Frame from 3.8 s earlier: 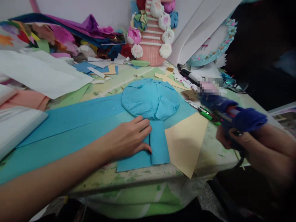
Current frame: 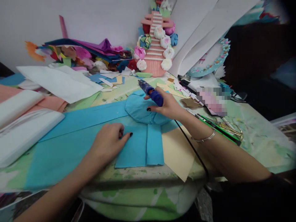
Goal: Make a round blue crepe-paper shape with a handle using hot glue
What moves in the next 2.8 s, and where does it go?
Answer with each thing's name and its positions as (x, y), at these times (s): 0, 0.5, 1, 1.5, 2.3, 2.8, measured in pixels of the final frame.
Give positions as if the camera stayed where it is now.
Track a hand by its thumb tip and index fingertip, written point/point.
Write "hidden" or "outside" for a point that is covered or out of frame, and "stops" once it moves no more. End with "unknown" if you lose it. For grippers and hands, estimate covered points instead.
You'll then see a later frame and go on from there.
blue crepe-paper round shape with handle: (143, 115) (143, 115) (145, 112) (148, 113) (147, 114) (158, 113)
dark blue hot glue gun: (153, 94) (150, 99) (149, 99) (148, 100) (149, 99) (173, 87)
left hand: (132, 132)/(121, 138) (137, 124)/(132, 127) (145, 119)/(146, 119) (167, 127)/(164, 132) (166, 133)/(162, 137) (154, 119)/(151, 130)
right hand: (148, 110)/(149, 97) (147, 115)/(151, 103) (147, 115)/(151, 103) (148, 114)/(149, 102) (147, 114)/(151, 102) (163, 97)/(162, 95)

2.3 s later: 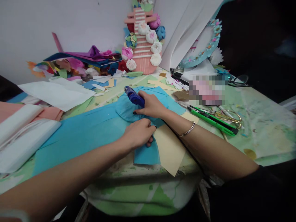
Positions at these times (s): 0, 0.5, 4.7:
blue crepe-paper round shape with handle: (133, 112) (138, 110) (141, 109)
dark blue hot glue gun: (135, 97) (153, 81) hidden
left hand: (154, 129)/(150, 133) (135, 116)/(132, 127) (138, 138)/(150, 135)
right hand: (134, 112)/(137, 100) (144, 93)/(145, 91) unknown

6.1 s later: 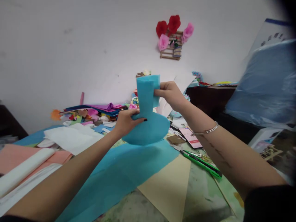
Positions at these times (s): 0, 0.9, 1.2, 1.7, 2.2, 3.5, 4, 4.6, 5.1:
blue crepe-paper round shape with handle: (146, 125) (158, 191) (157, 188) (116, 184) (158, 188) hidden (101, 186) (97, 184) (95, 184)
gold-handled scissors: (211, 159) (211, 159) (211, 159) (211, 159) (211, 159) (211, 159) (209, 158) (210, 143) (158, 153)
right hand: (153, 90)/(153, 93) (156, 133)/(155, 136) (156, 135)/(157, 139) (154, 131)/(151, 132) (152, 132)/(152, 135) (173, 126)/(174, 128) (216, 160)/(213, 161) (212, 149)/(214, 147) (155, 151)/(158, 163)

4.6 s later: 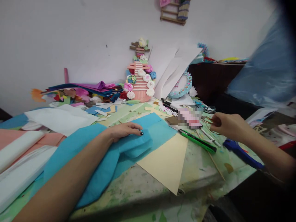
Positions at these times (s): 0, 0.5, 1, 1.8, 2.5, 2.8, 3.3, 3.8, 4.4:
blue crepe-paper round shape with handle: (95, 163) (92, 163) (91, 163) (91, 164) (107, 169) (114, 172) (126, 172) (124, 176) (129, 175)
gold-handled scissors: (210, 121) (159, 132) (155, 144) (153, 132) (158, 129) (162, 130) (153, 136) (145, 150) (161, 139)
left hand: (144, 134)/(144, 135) (137, 127)/(136, 129) (132, 128)/(134, 129) (129, 142)/(136, 124) unknown
right hand: (211, 128)/(213, 126) (156, 130)/(157, 142) (147, 144)/(158, 154) (144, 137)/(151, 135) (151, 128)/(153, 132) (155, 131)/(159, 134) (151, 140)/(156, 143) (142, 157)/(155, 160) (151, 149)/(160, 145)

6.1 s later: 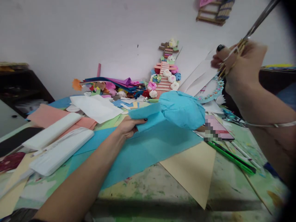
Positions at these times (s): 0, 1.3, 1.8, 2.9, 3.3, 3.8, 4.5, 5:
blue crepe-paper round shape with handle: (178, 110) (168, 122) (168, 121) (169, 121) (170, 120) (170, 121) (170, 121) (171, 124)
gold-handled scissors: (240, 47) (165, 145) (164, 146) (162, 144) (162, 142) (160, 140) (162, 142) (169, 150)
left hand: (149, 120)/(146, 113) (154, 136)/(151, 133) (153, 136)/(148, 133) (150, 129)/(148, 134) (148, 127)/(147, 132) (150, 130)/(145, 135) (151, 132)/(147, 136) (155, 131)/(155, 131)
right hand: (220, 50)/(216, 56) (161, 146)/(169, 160) (160, 146)/(173, 159) (157, 146)/(167, 157) (159, 142)/(166, 159) (156, 139)/(163, 155) (156, 143)/(166, 154) (167, 145)/(177, 167)

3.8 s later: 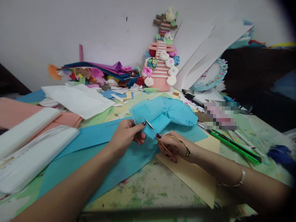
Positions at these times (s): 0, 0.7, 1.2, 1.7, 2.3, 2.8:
blue crepe-paper round shape with handle: (172, 112) (172, 112) (173, 116) (179, 119) (189, 122) (195, 122)
gold-handled scissors: (160, 136) (162, 139) (172, 149) (215, 170) (214, 190) (233, 198)
left hand: (147, 125)/(142, 130) (148, 127)/(144, 132) (155, 126)/(154, 125) (163, 140)/(163, 137) (188, 156)/(181, 154) (212, 155)/(212, 156)
right hand: (156, 136)/(165, 154) (156, 142)/(168, 152) (171, 143)/(183, 168) (219, 175)/(212, 184) (218, 205)/(226, 212) (237, 212)/(242, 211)

